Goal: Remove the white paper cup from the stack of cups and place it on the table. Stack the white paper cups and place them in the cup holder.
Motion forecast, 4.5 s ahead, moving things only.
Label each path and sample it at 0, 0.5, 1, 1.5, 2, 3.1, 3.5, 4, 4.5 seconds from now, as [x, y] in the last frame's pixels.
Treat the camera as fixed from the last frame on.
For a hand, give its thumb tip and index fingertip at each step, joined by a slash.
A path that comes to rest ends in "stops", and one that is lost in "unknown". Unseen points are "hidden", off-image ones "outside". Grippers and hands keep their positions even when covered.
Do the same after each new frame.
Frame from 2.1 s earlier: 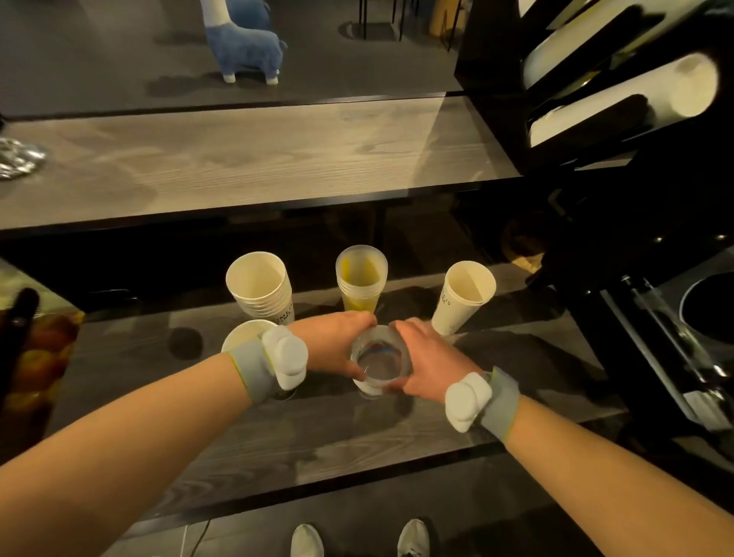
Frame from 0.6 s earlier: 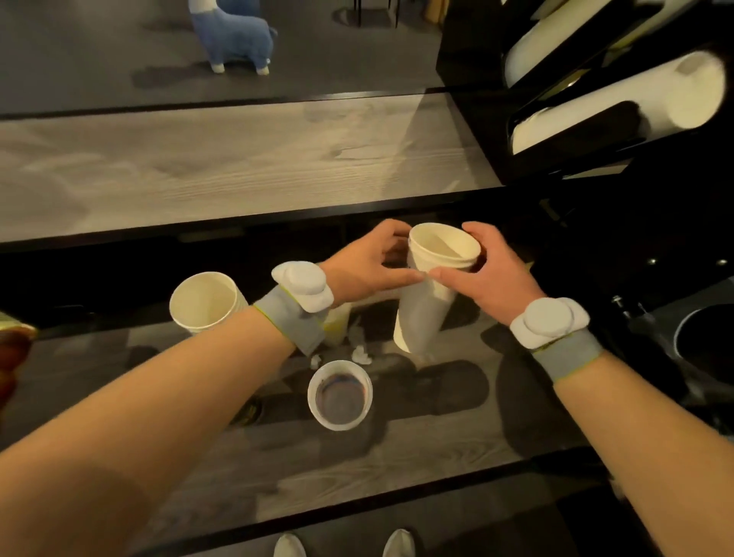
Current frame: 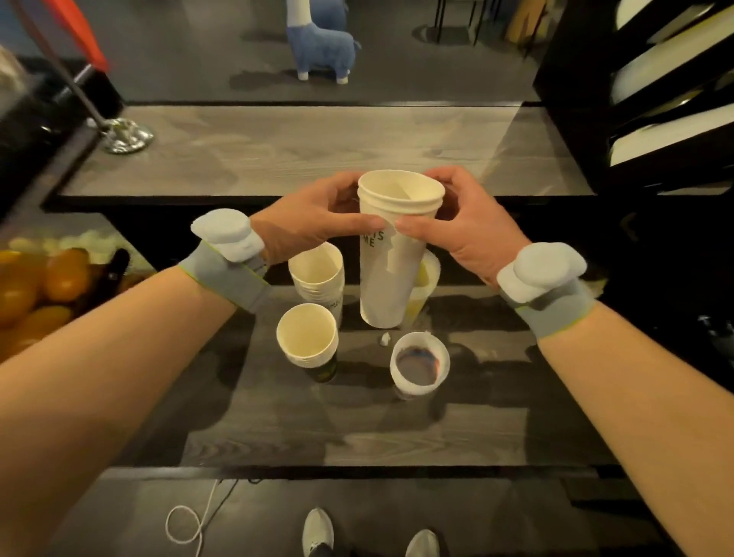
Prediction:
white paper cup: [393, 247] [294, 203] [312, 255] [318, 262] [318, 225] hidden hidden hidden hidden
stack of white paper cups: [319, 279] [319, 279] [319, 279] [321, 289] [321, 254] [515, 125] outside outside outside
left hand: [389, 223]/[385, 185] [289, 213]/[283, 156] [312, 274]/[308, 228] [310, 269]/[307, 239] [305, 224]/[307, 200] [548, 28]/outside outside outside outside
right hand: [393, 222]/[415, 179] [292, 208]/[309, 143] [301, 270]/[319, 231] [321, 268]/[339, 229] [323, 214]/[335, 209] [618, 17]/outside outside unknown

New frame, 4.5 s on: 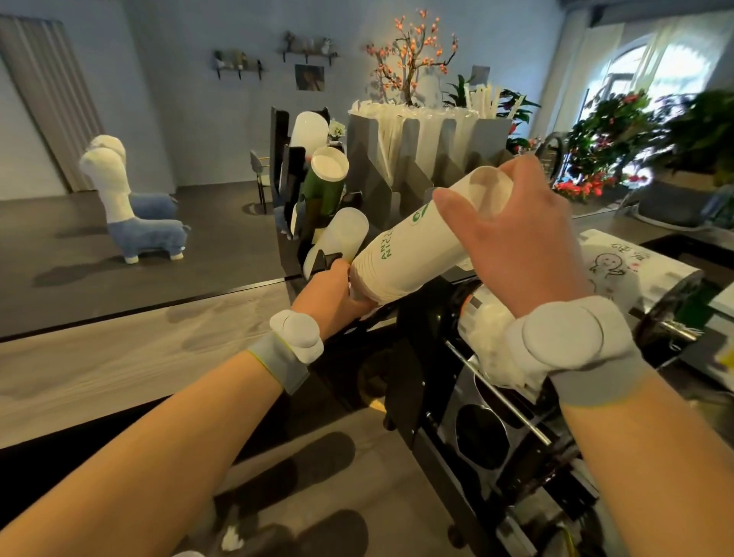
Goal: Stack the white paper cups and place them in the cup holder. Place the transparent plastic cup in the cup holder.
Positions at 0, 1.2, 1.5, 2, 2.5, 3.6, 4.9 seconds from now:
stack of white paper cups: [422, 243] [363, 277] [356, 285] [367, 280] stops
translucent plastic cups with yellow print: [190, 500] [190, 500] [190, 500] [190, 500] [188, 480] [202, 349] [396, 170]
left hand: [374, 300]/[351, 275] [364, 307]/[352, 271] [336, 320]/[326, 295] [196, 450]/[204, 410] [169, 519]/[167, 443] [170, 359]/[181, 271] [349, 242]/[343, 184]
right hand: [439, 185]/[488, 175] [358, 274]/[379, 235] [349, 284]/[380, 229] [214, 440]/[229, 393] [178, 518]/[199, 479] [194, 374]/[222, 329] [415, 107]/[423, 74]

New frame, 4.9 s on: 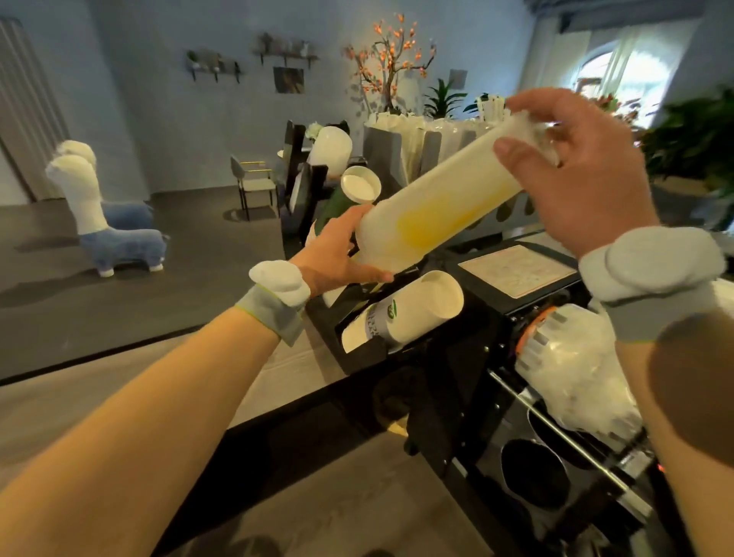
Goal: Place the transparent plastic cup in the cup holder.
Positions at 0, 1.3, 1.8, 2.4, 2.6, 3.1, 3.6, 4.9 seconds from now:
translucent plastic cups with yellow print: [450, 195] [387, 245] [376, 258] stops
translucent plastic cups with pink and blue print: outside outside outside outside outside outside [211, 504] [354, 92]
left hand: [392, 273]/[380, 207] [384, 271]/[377, 231] [360, 281]/[351, 240] outside/[215, 524] outside outside [215, 539]/[203, 400] [323, 152]/[303, 102]
right hand: [502, 134]/[509, 96] [384, 246]/[396, 208] [366, 234]/[384, 189] [237, 556]/[232, 504] outside outside [214, 525]/[233, 458] [362, 55]/[394, 43]

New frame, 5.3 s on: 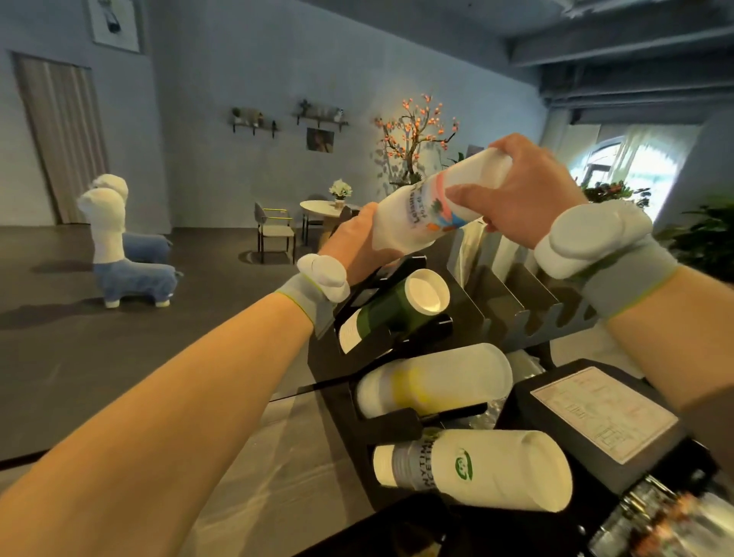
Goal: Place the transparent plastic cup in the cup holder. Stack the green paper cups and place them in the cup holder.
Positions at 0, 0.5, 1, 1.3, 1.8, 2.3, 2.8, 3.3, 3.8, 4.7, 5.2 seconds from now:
translucent plastic cups with pink and blue print: [439, 202] [416, 208] [398, 225] stops
stack of green paper cups: outside outside outside outside outside outside outside outside outside [551, 285] [534, 253]
left hand: [402, 250]/[382, 211] [387, 252]/[378, 207] [385, 250]/[372, 232] [372, 255]/[364, 235] [206, 444]/[213, 423] outside outside outside outside/[173, 464] [425, 286]/[393, 246] [447, 307]/[415, 261]
right hand: [448, 182]/[483, 147] [418, 205]/[439, 157] [405, 232]/[414, 182] [400, 217]/[415, 184] [180, 433]/[193, 408] outside outside outside outside [657, 245]/[671, 224] [585, 205]/[622, 183]

